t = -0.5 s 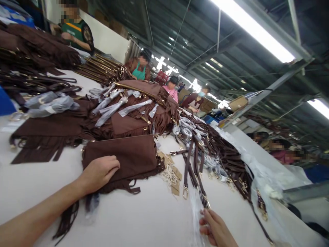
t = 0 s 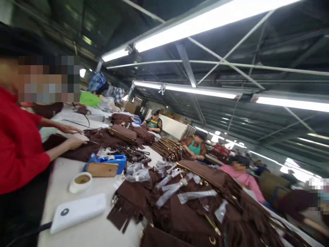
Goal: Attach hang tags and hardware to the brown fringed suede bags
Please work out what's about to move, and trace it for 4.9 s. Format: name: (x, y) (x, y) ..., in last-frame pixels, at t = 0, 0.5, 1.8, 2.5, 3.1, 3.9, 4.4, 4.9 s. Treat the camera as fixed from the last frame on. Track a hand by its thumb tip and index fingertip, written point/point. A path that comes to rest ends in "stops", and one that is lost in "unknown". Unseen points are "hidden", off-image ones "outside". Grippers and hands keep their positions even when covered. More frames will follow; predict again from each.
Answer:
small clear plastic sleeve: hidden hidden hidden hidden outside (112, 189) (120, 184) (120, 184)
left hand: outside/(160, 246) outside unknown

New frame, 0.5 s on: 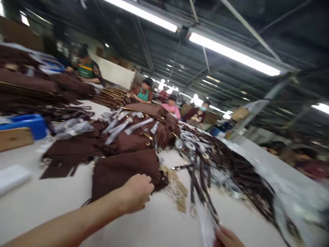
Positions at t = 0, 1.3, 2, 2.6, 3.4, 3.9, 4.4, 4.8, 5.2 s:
brown fringed suede bag with gold zipper: (126, 173) (126, 173) (126, 173) (126, 173) (126, 173) (126, 173) (126, 173) (126, 173) (127, 182)
small clear plastic sleeve: (207, 225) outside (304, 208) (168, 183) (37, 159) (43, 148) stops
left hand: (150, 201)/(149, 198) outside outside unknown
right hand: (197, 209)/(196, 212) (228, 246)/(219, 226) (328, 229)/(309, 225) unknown

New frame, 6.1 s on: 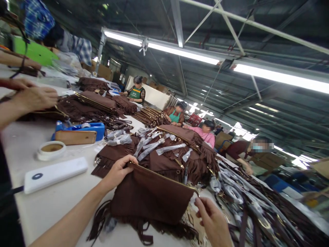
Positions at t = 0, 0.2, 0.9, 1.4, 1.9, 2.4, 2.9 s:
brown fringed suede bag with gold zipper: (152, 198) (155, 200) (142, 199) (143, 200) (145, 216) (149, 217) (138, 225)
left hand: (134, 167)/(136, 165) (136, 170)/(141, 156) (133, 166)/(139, 155) (132, 163)/(133, 173) (131, 169)/(134, 178) outside outside
right hand: (197, 199)/(196, 203) (197, 185)/(197, 190) (171, 185)/(171, 189) (169, 189)/(169, 187) (161, 215)/(159, 221) (171, 191)/(171, 203) (164, 209)/(161, 218)

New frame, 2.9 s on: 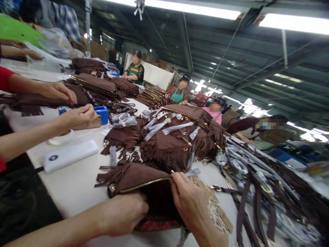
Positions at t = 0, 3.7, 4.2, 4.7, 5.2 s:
brown fringed suede bag with gold zipper: (149, 193) (123, 175) stops
coiled wrapped strap with gold clasp: hidden hidden hidden (152, 225) (156, 217)

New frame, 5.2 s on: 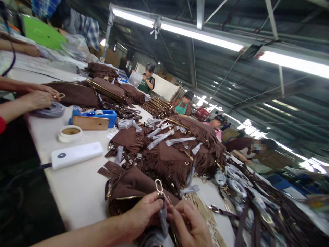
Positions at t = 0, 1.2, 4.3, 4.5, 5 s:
brown fringed suede bag with gold zipper: (135, 191) (135, 191) (157, 212) (159, 210) (160, 204)
coiled wrapped strap with gold clasp: (159, 230) (165, 244) outside (143, 223) (136, 221)
left hand: (168, 202)/(168, 205) (176, 201)/(175, 217) (137, 192)/(141, 191) (138, 191)/(142, 188) (134, 191)/(145, 188)
right hand: (172, 209)/(171, 222) (180, 215)/(176, 222) (147, 223)/(148, 243) (143, 208)/(144, 223) (138, 202)/(139, 216)

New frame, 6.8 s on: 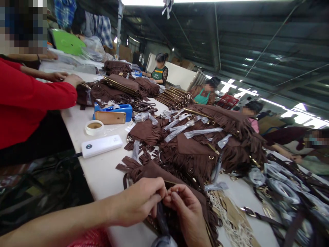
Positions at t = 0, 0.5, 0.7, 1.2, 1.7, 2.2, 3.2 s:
coiled wrapped strap with gold clasp: (163, 230) (167, 229) (169, 233) (167, 238) (168, 233) stops
left hand: (159, 196)/(162, 200) (162, 200)/(170, 172) (161, 206)/(169, 169) (164, 205)/(171, 187) (165, 196)/(164, 206) stops
right hand: (171, 193)/(170, 192) (171, 196)/(166, 197) (170, 199)/(166, 203) (171, 200)/(169, 209) (174, 199)/(174, 201) (172, 198)/(168, 202) (171, 200)/(167, 202)

